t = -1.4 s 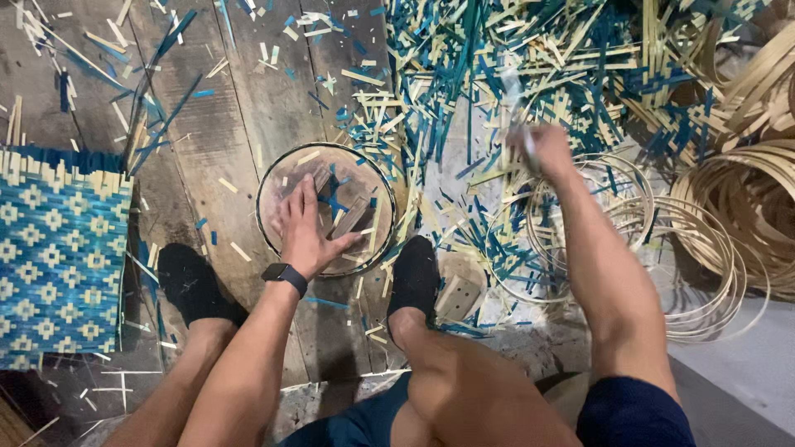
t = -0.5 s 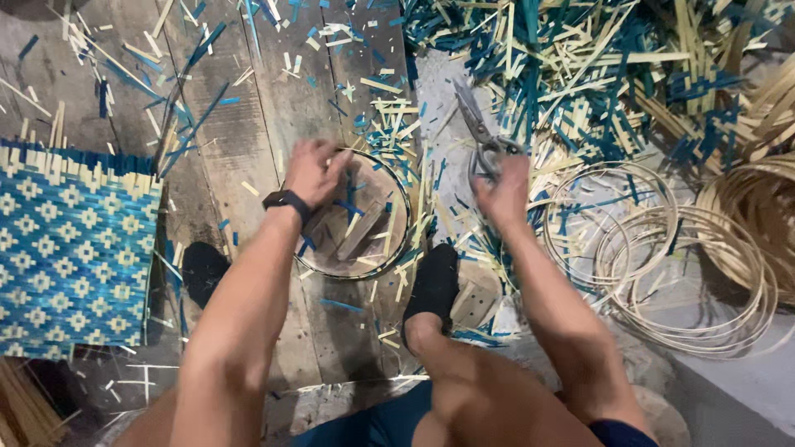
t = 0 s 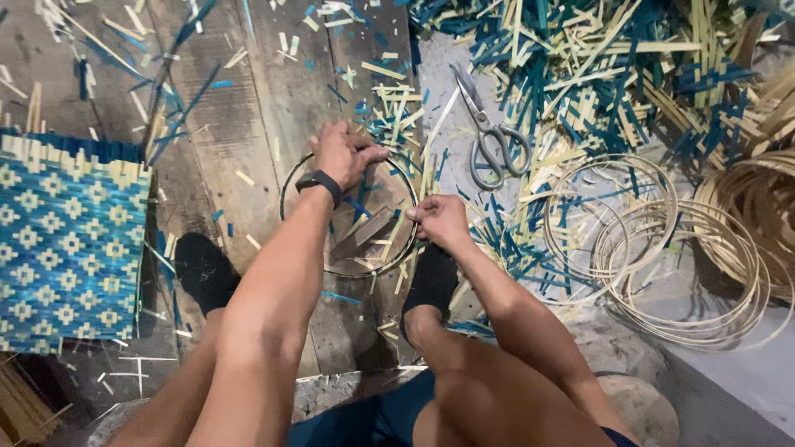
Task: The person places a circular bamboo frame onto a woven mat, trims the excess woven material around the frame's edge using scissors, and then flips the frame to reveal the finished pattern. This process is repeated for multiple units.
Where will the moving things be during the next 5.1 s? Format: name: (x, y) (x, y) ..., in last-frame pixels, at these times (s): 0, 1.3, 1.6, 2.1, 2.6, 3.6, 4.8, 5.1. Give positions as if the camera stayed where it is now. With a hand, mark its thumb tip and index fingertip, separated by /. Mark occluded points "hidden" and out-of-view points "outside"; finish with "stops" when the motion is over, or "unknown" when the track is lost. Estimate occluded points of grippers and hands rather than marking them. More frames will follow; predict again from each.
round wooden mold: (352, 214) (359, 174) (357, 179) (419, 209) (441, 207) (351, 175) hidden hidden
round woven bamboo tray: (350, 215) (359, 175) (337, 177) (324, 171) outside hidden hidden hidden
teal flower-patterned woven mat: (65, 238) (65, 238) (65, 238) (65, 238) (65, 238) outside (344, 165) (342, 156)
left hand: (383, 157)/(370, 151) (340, 233)/(329, 231) (326, 243)/(307, 239) (262, 202)/(266, 200) (262, 113)/(257, 114) (118, 238)/(74, 220) (275, 194)/(275, 188) (272, 188)/(268, 176)
right hand: (411, 213)/(418, 216) (420, 199)/(428, 196) (419, 183)/(405, 183) (458, 195)/(428, 177) (492, 209)/(454, 174) (415, 199)/(410, 208) (413, 168)/(420, 158) (432, 152)/(452, 137)

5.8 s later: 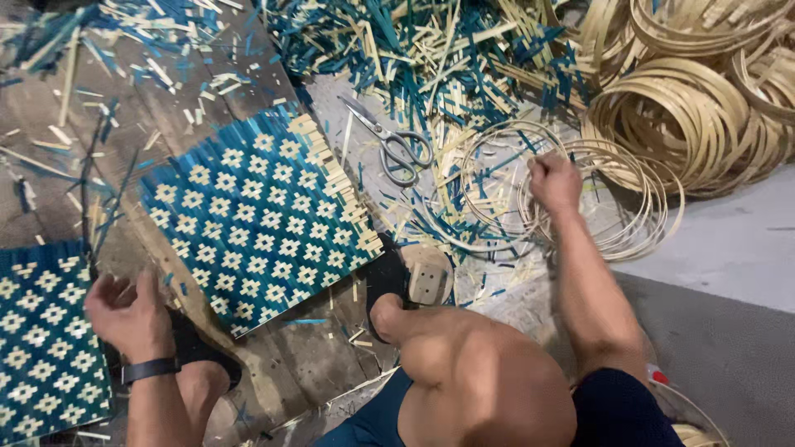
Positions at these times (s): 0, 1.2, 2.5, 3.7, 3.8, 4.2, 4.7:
thin bamboo hoop: (578, 199) (223, 268) (265, 226) (263, 223) (264, 218) (265, 223) (267, 229)
left hand: (152, 272)/(121, 272) (89, 271)/(113, 291) (221, 266)/(208, 267) (218, 183)/(212, 172) (220, 182)/(218, 174) (224, 185)/(221, 176) (226, 169)/(229, 187)
right hand: (529, 163)/(533, 160) (278, 176)/(293, 209) (309, 184)/(312, 176) (278, 280)/(231, 259) (279, 276)/(235, 259) (272, 299)/(246, 267) (254, 164)/(259, 164)

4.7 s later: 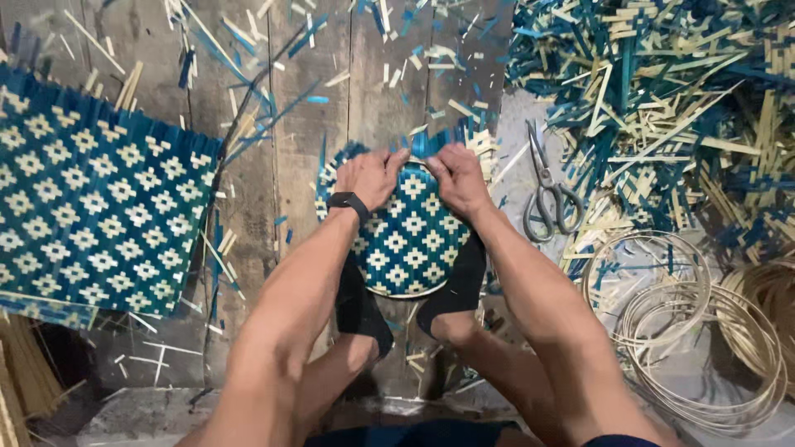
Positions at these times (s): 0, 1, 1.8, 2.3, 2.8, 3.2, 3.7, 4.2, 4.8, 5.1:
metal scissors: (547, 186) (547, 186) (547, 186) (530, 192) (537, 235) (530, 243) (496, 219) (476, 205) (459, 195) (456, 194)
round wooden mold: hidden hidden hidden (390, 241) (393, 218) (401, 236) (411, 233) (410, 240) (399, 232) (407, 235)
teal flower-patterned woven mat: (407, 223) (396, 227) (396, 220) (388, 245) (394, 220) (402, 241) (410, 237) (408, 242) (399, 232) (406, 235)
left hand: (404, 152)/(389, 166) (338, 179)/(328, 181) (370, 204)/(333, 198) (332, 290)/(338, 264) (422, 237)/(373, 186) (426, 268)/(408, 200) (419, 275)/(432, 209) (400, 278)/(437, 220) (438, 239)/(400, 202) (442, 257)/(421, 206)
right hand: (429, 158)/(433, 160) (356, 169)/(374, 169) (660, 190)/(662, 206) (527, 228)/(552, 209) (519, 255)/(538, 257) (519, 260)/(533, 235) (500, 230)/(513, 220) (487, 217)/(507, 203) (484, 220)/(494, 212) (487, 211)/(507, 202)

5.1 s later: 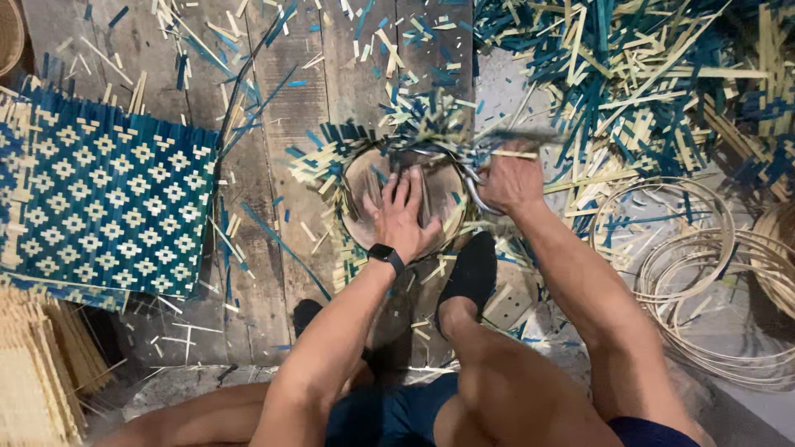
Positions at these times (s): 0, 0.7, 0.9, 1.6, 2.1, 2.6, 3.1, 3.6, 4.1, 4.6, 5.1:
metal scissors: (453, 156) (480, 170) (482, 178) (485, 185) (482, 171) (452, 158) (448, 157) (479, 164) (476, 170) (459, 163) (462, 166)
woven mat offcut strip: hidden hidden hidden hidden hidden hidden (491, 168) (524, 177) (537, 190) (553, 189) (548, 196)
left hand: (437, 220)/(413, 169) (424, 236)/(426, 182) (435, 226)/(408, 172) (439, 217)/(383, 177) (430, 235)/(406, 169) (409, 240)/(417, 178) (444, 241)/(415, 177) (415, 256)/(432, 188) (415, 246)/(421, 184) (417, 247)/(428, 192) (406, 259)/(437, 212)
right hand: (487, 174)/(509, 164) (496, 191)/(512, 175) (490, 195)/(515, 164) (492, 208)/(519, 186) (496, 176)/(509, 167) (478, 181)/(500, 172) (486, 180)/(501, 165) (500, 164)/(504, 152) (495, 167)/(501, 163) (495, 184)/(504, 163) (495, 179)/(504, 159)

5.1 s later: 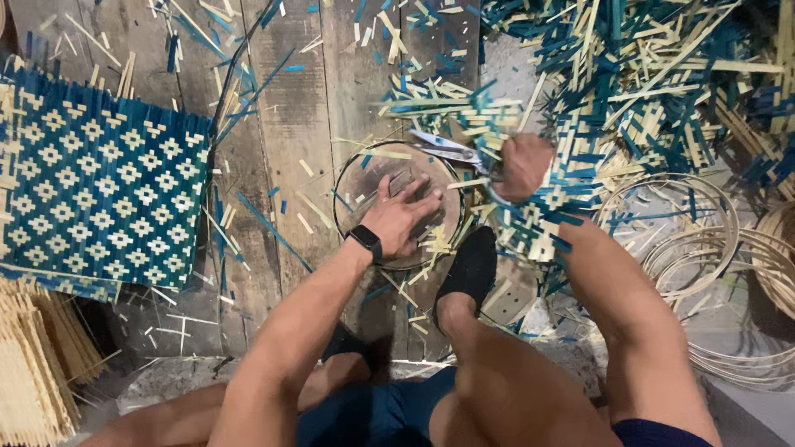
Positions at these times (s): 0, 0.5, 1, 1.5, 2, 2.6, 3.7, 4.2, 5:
metal scissors: (465, 154) (652, 64) (533, 150) stops
round wooden mold: (397, 204) (395, 205) (406, 204) (409, 210) (408, 207) (410, 174) (433, 181) (517, 209) (403, 190)
teal flower-patterned woven mat: (397, 204) (390, 205) (418, 200) (432, 203) (421, 215) (414, 187) (396, 229) (340, 204) outside
thin bamboo hoop: (397, 204) (390, 205) (418, 200) (432, 203) (421, 215) (414, 187) (402, 229) (340, 204) outside
woven mat offcut strip: (553, 186) (645, 76) (762, 119) stops
left hand: (406, 250)/(439, 202) (415, 238)/(433, 202) (393, 133)/(381, 133) (423, 145)/(409, 141) (354, 176)/(349, 176) (391, 240)/(387, 236) (385, 222)/(376, 190) (301, 202)/(296, 197) (342, 181)/(345, 176)
right hand: (498, 168)/(508, 147) (585, 103)/(601, 83) (534, 187)/(553, 169) (464, 197)/(471, 197) (461, 215)/(473, 208) (465, 210)/(470, 208) (442, 198)/(434, 186) (559, 216)/(523, 173) (472, 190)/(446, 189)

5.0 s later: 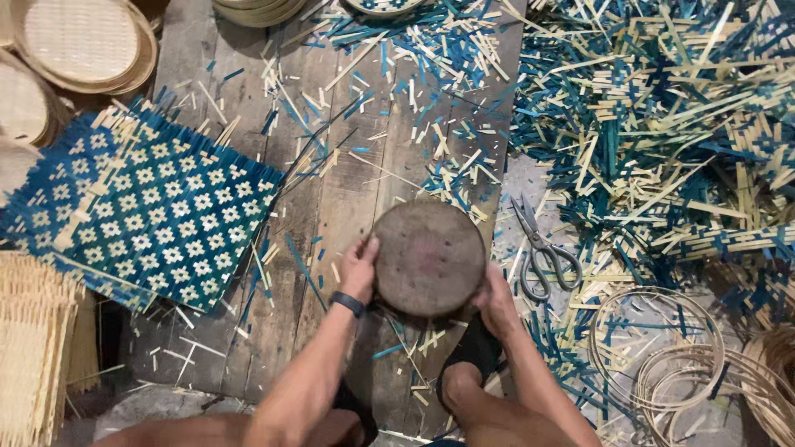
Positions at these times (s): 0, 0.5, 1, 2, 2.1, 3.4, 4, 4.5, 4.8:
round wooden mold: (427, 258) (413, 250) (413, 250) hidden hidden hidden hidden hidden hidden
teal flower-patterned woven mat: (168, 211) (157, 205) (131, 206) (423, 245) (429, 241) stops
thin bamboo hoop: hidden hidden hidden hidden hidden (568, 342) (467, 280) (423, 240) (433, 250)
left hand: (375, 243)/(377, 240) (239, 269)/(192, 243) (183, 241)/(177, 227) (362, 259)/(353, 247) (365, 257)/(355, 245) (393, 273)/(417, 298) (352, 243)/(361, 271) (333, 236)/(349, 244) (368, 240)/(364, 235)
right hand: (490, 265)/(465, 262) (475, 285)/(467, 284) (478, 286)/(469, 286) (479, 275)/(479, 261) (493, 275)/(499, 260) outside/(717, 299) (612, 238)/(591, 272) (519, 250)/(518, 244) (499, 254)/(504, 248)

